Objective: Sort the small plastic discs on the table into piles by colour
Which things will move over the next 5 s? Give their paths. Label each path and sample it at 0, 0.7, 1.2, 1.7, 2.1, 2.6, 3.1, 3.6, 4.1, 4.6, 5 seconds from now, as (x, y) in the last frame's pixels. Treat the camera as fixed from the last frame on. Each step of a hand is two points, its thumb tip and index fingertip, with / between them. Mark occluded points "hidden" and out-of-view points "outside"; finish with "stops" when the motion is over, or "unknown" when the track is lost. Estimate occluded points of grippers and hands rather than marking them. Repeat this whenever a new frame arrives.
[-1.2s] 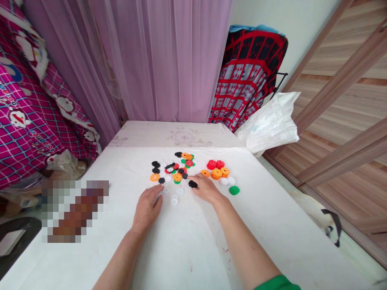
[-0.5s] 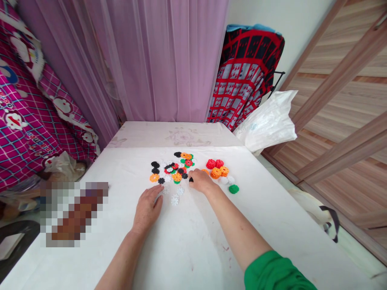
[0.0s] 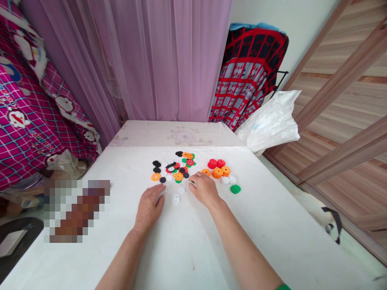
white plastic disc: (192, 179) (208, 184) (213, 183) (213, 184) (213, 184) (213, 184) (213, 184) hidden hidden hidden hidden
white plastic disc: (177, 199) (177, 199) (177, 199) (177, 199) (177, 199) (176, 199) (181, 191) (214, 183) (213, 185) (213, 184) hidden
white plastic disc: (181, 191) (181, 191) (181, 191) (181, 191) (181, 191) (181, 191) (181, 191) (181, 191) (181, 191) (180, 190) (195, 190)
right hand: (190, 185)/(188, 182) (205, 188)/(207, 184) (215, 186)/(216, 184) (218, 191)/(217, 187) (216, 190)/(214, 187) (177, 205)/(177, 194) (181, 193)/(181, 189) (213, 183)/(215, 180) (211, 185)/(211, 181) (179, 193)/(181, 189) (194, 190)/(195, 187)

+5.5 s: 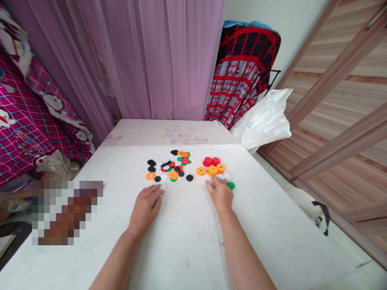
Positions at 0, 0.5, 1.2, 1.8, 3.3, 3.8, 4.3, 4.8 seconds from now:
white plastic disc: hidden (163, 184) (161, 186) (208, 180) (208, 183) hidden hidden hidden
white plastic disc: hidden hidden hidden (166, 185) (170, 188) (209, 181) stops
left hand: (159, 197)/(164, 193) (154, 194)/(159, 189) (149, 193)/(153, 184) (151, 193)/(154, 185) (151, 193)/(154, 185) (151, 193)/(155, 185) (151, 192)/(155, 185) (157, 192)/(156, 182)
right hand: (208, 182)/(210, 181) (188, 191)/(186, 193) (160, 189)/(164, 184) (206, 182)/(208, 180) (172, 190)/(173, 186) (210, 181)/(212, 179) (204, 185)/(202, 186) (185, 197)/(182, 200)

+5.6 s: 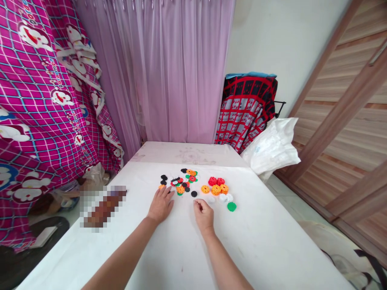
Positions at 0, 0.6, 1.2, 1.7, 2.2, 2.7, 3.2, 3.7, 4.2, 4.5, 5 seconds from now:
orange plastic disc: (180, 189) (179, 200) (179, 201) (183, 201) (196, 193) (206, 185) stops
left hand: (172, 200)/(175, 192) (173, 204)/(177, 201) (180, 203)/(178, 199) (180, 199)/(181, 199) (179, 196)/(179, 199) (179, 197)/(180, 199) (179, 197)/(180, 199) (179, 197)/(180, 199) (175, 195)/(177, 196) (157, 187)/(158, 186) (159, 188)/(161, 187)
right hand: (195, 201)/(193, 204) (199, 200)/(197, 202) (207, 197)/(206, 200) (190, 204)/(188, 203) (200, 196)/(198, 200) (211, 186)/(211, 190) (213, 187)/(212, 189) (203, 191)/(202, 185) (203, 189)/(201, 186) (188, 188)/(186, 186) (182, 193)/(183, 191)

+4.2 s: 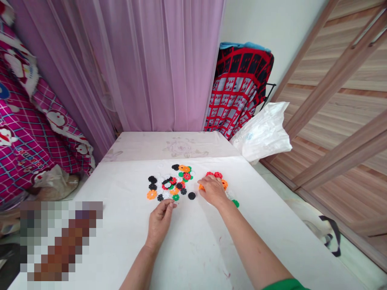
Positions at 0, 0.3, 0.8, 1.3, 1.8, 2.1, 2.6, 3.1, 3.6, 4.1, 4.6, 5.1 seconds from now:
orange plastic disc: (175, 191) (175, 191) (174, 192) (175, 192) (175, 190) (189, 183) (204, 186) (204, 187) (204, 187) (204, 187) (204, 187) hidden
orange plastic disc: hidden hidden hidden hidden hidden hidden hidden hidden (178, 182) (180, 181) (197, 174) (205, 185)
left hand: (171, 203)/(172, 202) (145, 196)/(146, 193) (148, 197)/(150, 193) stops
right hand: (201, 189)/(197, 184) (184, 190)/(180, 188) (177, 196)/(178, 193) (175, 194)/(175, 191) (174, 194)/(177, 189) (189, 186)/(192, 183) (205, 189)/(206, 185) (189, 184)/(187, 187) (182, 186)/(178, 185) (182, 185)/(183, 181) (200, 174)/(198, 174) (210, 183)/(207, 183)

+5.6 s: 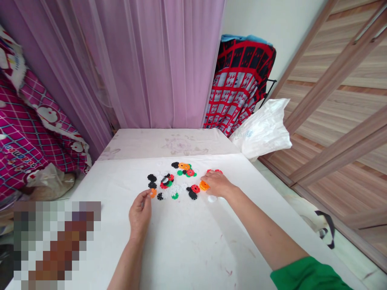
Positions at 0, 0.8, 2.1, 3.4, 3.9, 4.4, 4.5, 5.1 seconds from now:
red plastic disc: (195, 188) (196, 188) (216, 169) hidden hidden hidden hidden hidden
red plastic disc: (190, 172) (190, 172) (190, 172) (190, 172) (188, 173) (212, 167) (216, 167) hidden
right hand: (208, 190)/(202, 184) (199, 193)/(195, 188) (216, 174)/(215, 168) (194, 176)/(195, 171) (190, 178)/(192, 174) (212, 170)/(213, 166) (216, 172)/(217, 167) (218, 170)/(217, 167)

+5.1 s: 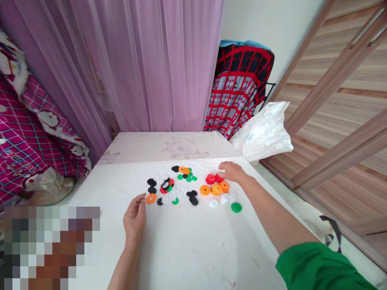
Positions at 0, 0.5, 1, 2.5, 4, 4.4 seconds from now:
red plastic disc: (171, 182) (171, 182) (172, 181) (222, 171) (218, 177) (218, 177)
right hand: (219, 173)/(218, 170) (168, 191)/(163, 189) (180, 182)/(177, 181) (219, 175)/(219, 171) (176, 190)/(167, 190) (169, 191)/(171, 190)

